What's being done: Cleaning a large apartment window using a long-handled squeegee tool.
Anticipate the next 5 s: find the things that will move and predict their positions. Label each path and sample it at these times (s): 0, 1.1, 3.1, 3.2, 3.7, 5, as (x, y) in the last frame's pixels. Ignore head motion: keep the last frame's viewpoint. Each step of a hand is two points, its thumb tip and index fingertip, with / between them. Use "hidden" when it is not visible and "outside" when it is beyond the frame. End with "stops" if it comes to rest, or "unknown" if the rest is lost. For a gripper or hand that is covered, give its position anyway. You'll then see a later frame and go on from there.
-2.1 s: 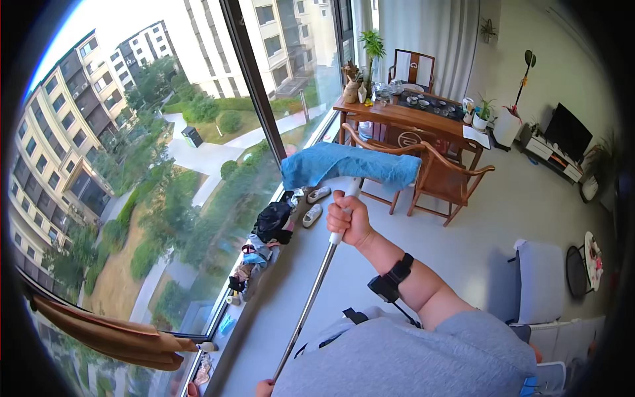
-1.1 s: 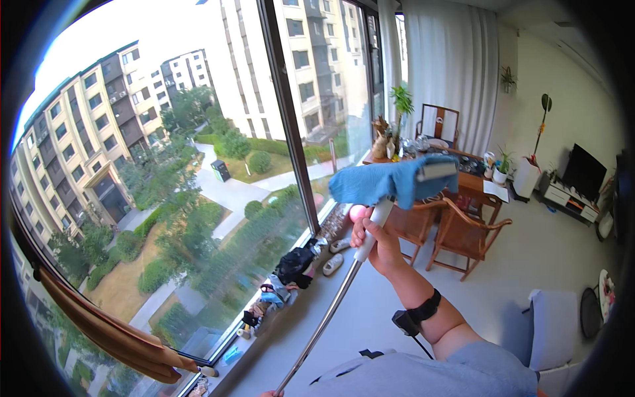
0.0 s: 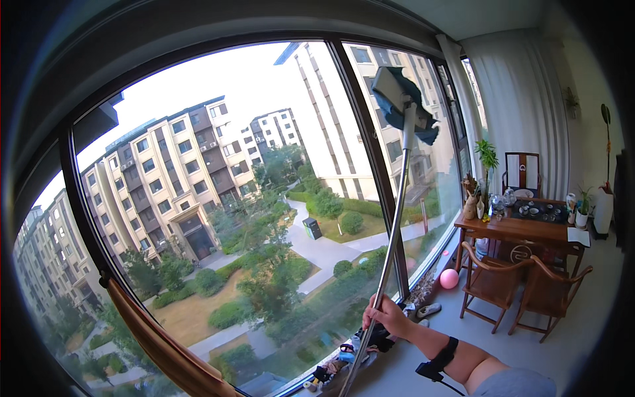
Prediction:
long-handled squeegee with blue cloth: (396, 228) (378, 176) (380, 152) (381, 150) (385, 174) (387, 226)
left hand: outside (409, 275)/(410, 285) (416, 232)/(420, 241) (416, 229)/(420, 238) (415, 245)/(419, 255) (423, 320)/(423, 325)
right hand: (368, 311)/(372, 308) (387, 215)/(384, 199) (385, 185)/(384, 176) (385, 183)/(383, 174) (392, 199)/(390, 189) (411, 272)/(409, 267)

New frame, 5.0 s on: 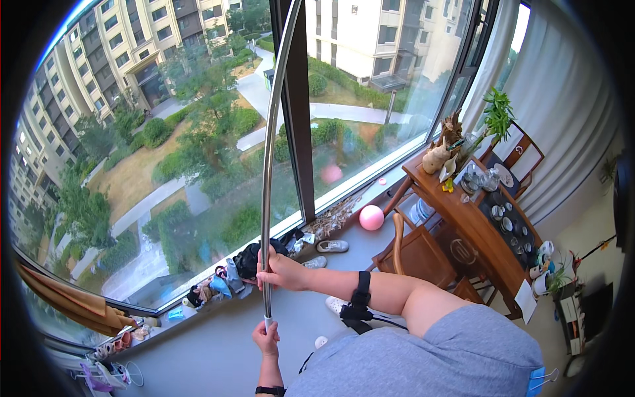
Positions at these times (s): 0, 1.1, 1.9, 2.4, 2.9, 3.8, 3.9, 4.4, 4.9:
long-handled squeegee with blue cloth: (269, 159) (276, 31) (264, 23) (261, 26) (238, 8) outside outside outside outside
left hand: (275, 323)/(275, 327) (287, 233)/(289, 242) (268, 235)/(272, 243) (243, 237)/(246, 247) (208, 261)/(219, 232) (227, 190)/(236, 173) (239, 178)/(248, 162) (301, 117)/(305, 110) (353, 69)/(357, 73)
right hand: (259, 277)/(261, 264) (271, 160)/(280, 148) (248, 146)/(258, 131) (231, 125)/(243, 108) (200, 93)/(222, 77) (246, 35)/(261, 30) (263, 32)/(276, 27) (332, 15)/(339, 15) (377, 5)/(385, 6)

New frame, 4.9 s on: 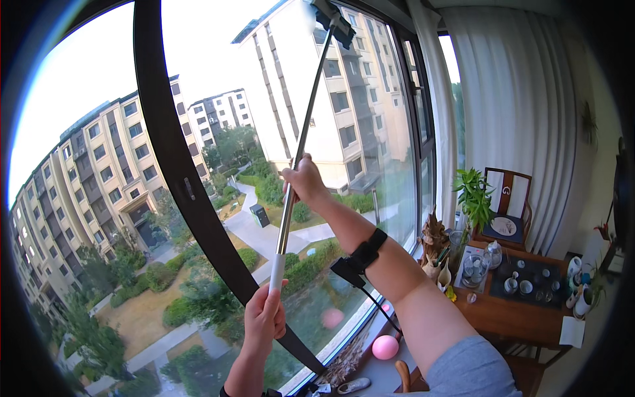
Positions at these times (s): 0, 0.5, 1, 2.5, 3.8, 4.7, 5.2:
long-handled squeegee with blue cloth: (300, 149) (331, 150) (278, 200) (284, 174) (216, 269) (164, 309) (218, 276)
left hand: (274, 291)/(285, 285) (305, 273)/(308, 269) (248, 358)/(248, 349) (255, 329)/(258, 336) outside outside outside
right hand: (285, 171)/(296, 164) (315, 170)/(329, 162) (257, 243)/(270, 235) (270, 207)/(281, 191) (196, 359)/(199, 346) (153, 342)/(155, 332) (216, 283)/(217, 277)

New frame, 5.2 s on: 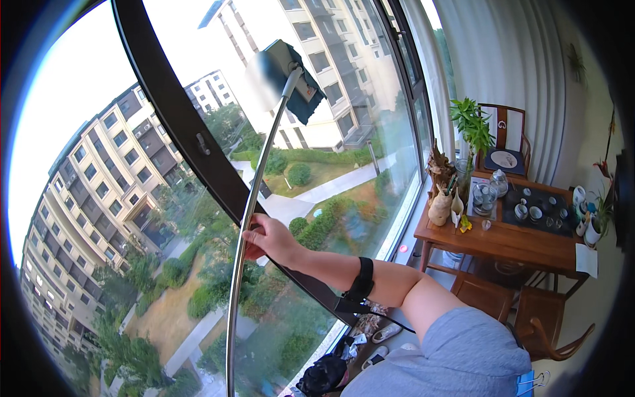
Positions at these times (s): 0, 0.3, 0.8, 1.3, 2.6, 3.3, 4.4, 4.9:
long-handled squeegee with blue cloth: (244, 228) (289, 193) (328, 153) (322, 230) (287, 257) (333, 178) (296, 280) (301, 257)
left hand: outside (255, 376)/(256, 390) (280, 303)/(276, 316) (259, 381)/(249, 386) outside (303, 332)/(297, 345) outside outside
right hand: (246, 231)/(245, 227) (287, 189)/(287, 185) (326, 145)/(329, 145) (312, 240)/(312, 242) (285, 311)/(290, 305) (328, 171)/(333, 172) (282, 351)/(281, 346) (288, 325)/(288, 321)

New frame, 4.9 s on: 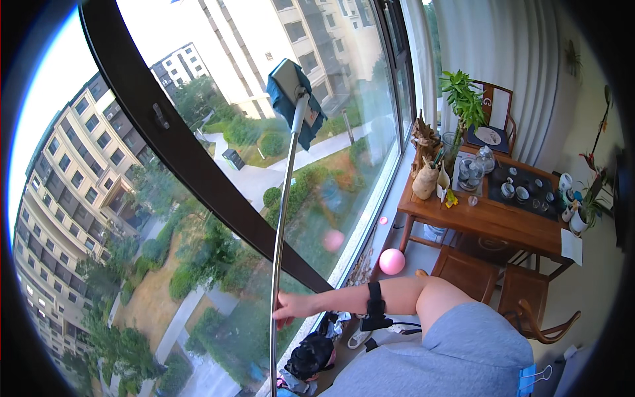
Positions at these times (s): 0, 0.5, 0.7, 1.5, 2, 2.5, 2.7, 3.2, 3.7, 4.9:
long-handled squeegee with blue cloth: (280, 238) (314, 159) (332, 132) (328, 187) (312, 261) (315, 271) (320, 259) (337, 206) (348, 199) (333, 320)
left hand: outside (300, 335)/(298, 340) (309, 292)/(308, 300) (286, 334)/(284, 337) outside outside outside (305, 344)/(303, 351) (312, 315)/(305, 319) outside
right hand: (273, 317)/(273, 312) (312, 165)/(310, 166) (330, 129)/(327, 134) (327, 186)/(326, 190) (302, 292)/(302, 295) (309, 328)/(307, 327) (314, 303)/(313, 305) (336, 208)/(336, 203) (349, 199)/(346, 199) (327, 340)/(328, 350)

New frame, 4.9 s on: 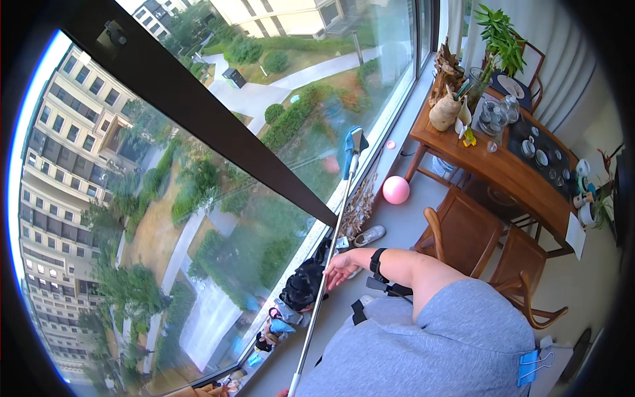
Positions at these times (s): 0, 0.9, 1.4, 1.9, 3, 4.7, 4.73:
long-handled squeegee with blue cloth: (331, 250) (355, 186) (346, 197) (328, 266) (301, 284) (134, 19) (140, 8)
left hand: (298, 391)/(290, 387) (323, 278)/(315, 289) (306, 293)/(299, 298) (301, 371)/(292, 374) outside (270, 255)/(290, 254) (270, 250)/(290, 250)
right hand: (323, 275)/(324, 285) (355, 179)/(351, 183) (345, 192)/(340, 200) (325, 255)/(326, 263) (306, 333)/(293, 332) (128, 31)/(133, 39) (135, 21)/(139, 31)

